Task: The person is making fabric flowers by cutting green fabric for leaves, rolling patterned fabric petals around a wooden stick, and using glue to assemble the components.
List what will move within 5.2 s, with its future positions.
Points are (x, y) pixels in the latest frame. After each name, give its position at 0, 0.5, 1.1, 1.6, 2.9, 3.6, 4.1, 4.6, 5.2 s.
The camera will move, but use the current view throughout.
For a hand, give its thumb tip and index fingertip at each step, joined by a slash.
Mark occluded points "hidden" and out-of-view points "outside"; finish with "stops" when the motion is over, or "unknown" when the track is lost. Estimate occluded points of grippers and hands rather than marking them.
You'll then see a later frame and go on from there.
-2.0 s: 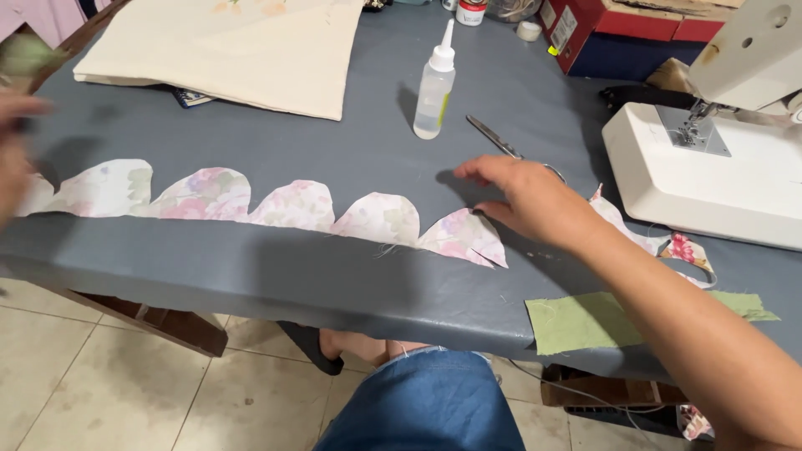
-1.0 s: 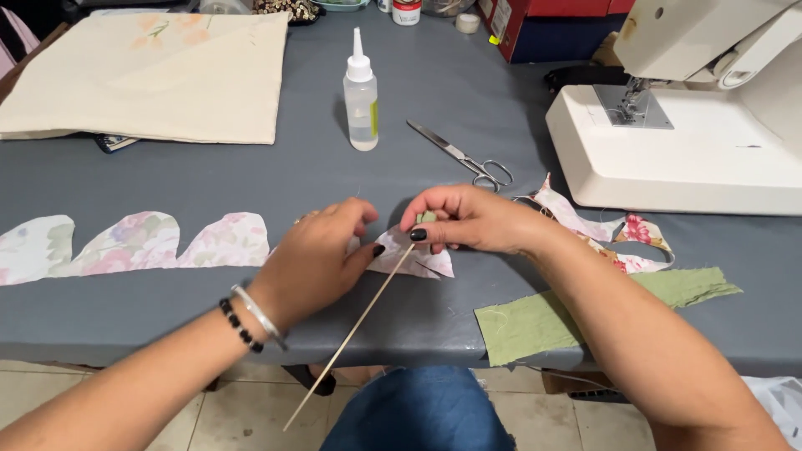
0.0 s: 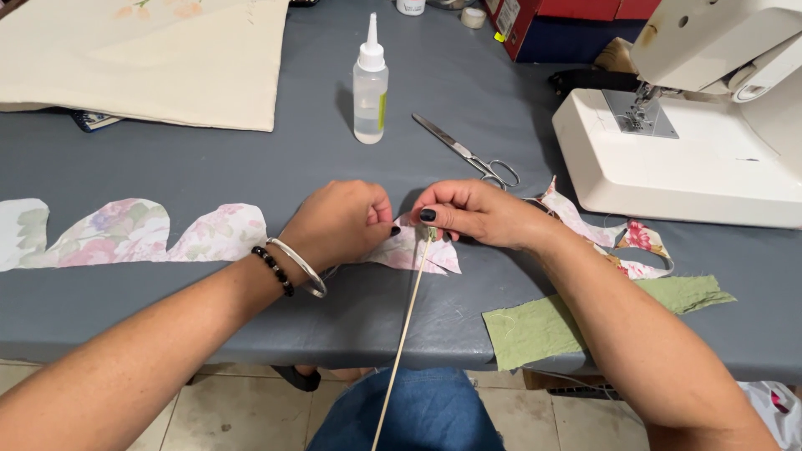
scalloped floral fabric strip: (200, 241) (201, 240) (197, 240) (161, 229) (209, 211) (210, 216) (205, 214) (218, 212) (222, 219)
wooden stick with green fabric tip: (402, 338) (403, 338) (430, 298) (437, 300) stops
left hand: (384, 229)/(380, 231) (383, 228)/(379, 230) (405, 241)/(405, 221) (364, 174)/(367, 137) (397, 175)/(399, 170) (382, 136)/(405, 136) (394, 189)/(390, 174) (380, 146)/(403, 162) (381, 181)/(366, 178)
right hand: (417, 214)/(411, 220) (417, 218)/(411, 222) (448, 175)/(444, 186) (418, 193)/(419, 155) (405, 184)/(409, 165) (443, 165)/(431, 161) (458, 157)/(467, 156) (479, 147)/(469, 87) (491, 176)/(470, 123)

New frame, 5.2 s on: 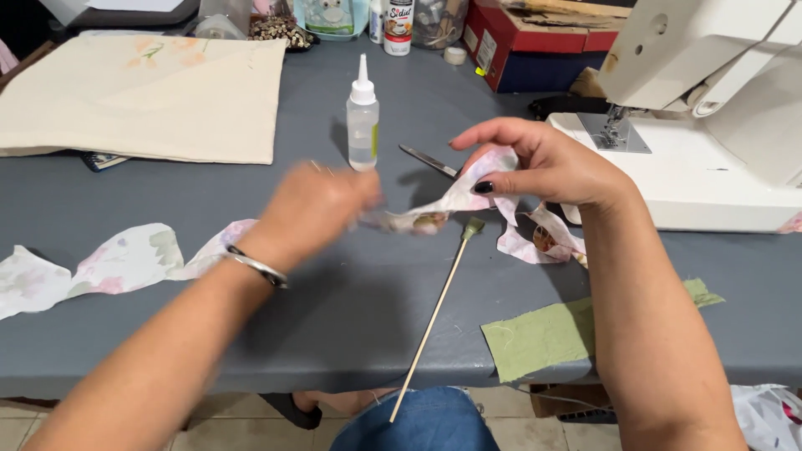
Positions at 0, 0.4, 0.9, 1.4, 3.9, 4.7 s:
scalloped floral fabric strip: (223, 246) (210, 241) (258, 239) (246, 244) (269, 209) (240, 205)
clear glue bottle with white nozzle: (362, 123) (362, 123) (362, 123) (362, 123) (362, 123) (347, 88)
left hand: (375, 202)/(361, 199) (343, 215)/(332, 199) (235, 245)/(241, 214) outside/(2, 272) (161, 276)/(158, 227) outside
right hand: (478, 191)/(455, 143) (453, 205)/(443, 169) (452, 193)/(425, 187) (464, 216)/(434, 212) (463, 423)/(521, 433) (344, 127)/(347, 96)

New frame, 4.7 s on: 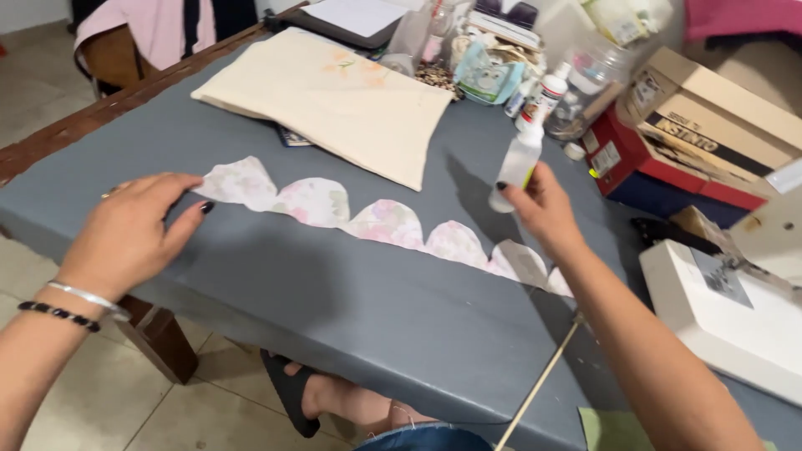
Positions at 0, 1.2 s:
clear glue bottle with white nozzle: (520, 162) (178, 103)
left hand: (198, 210)/(199, 185) (181, 211)/(188, 184)
right hand: (501, 189)/(510, 166) (150, 8)/(183, 42)

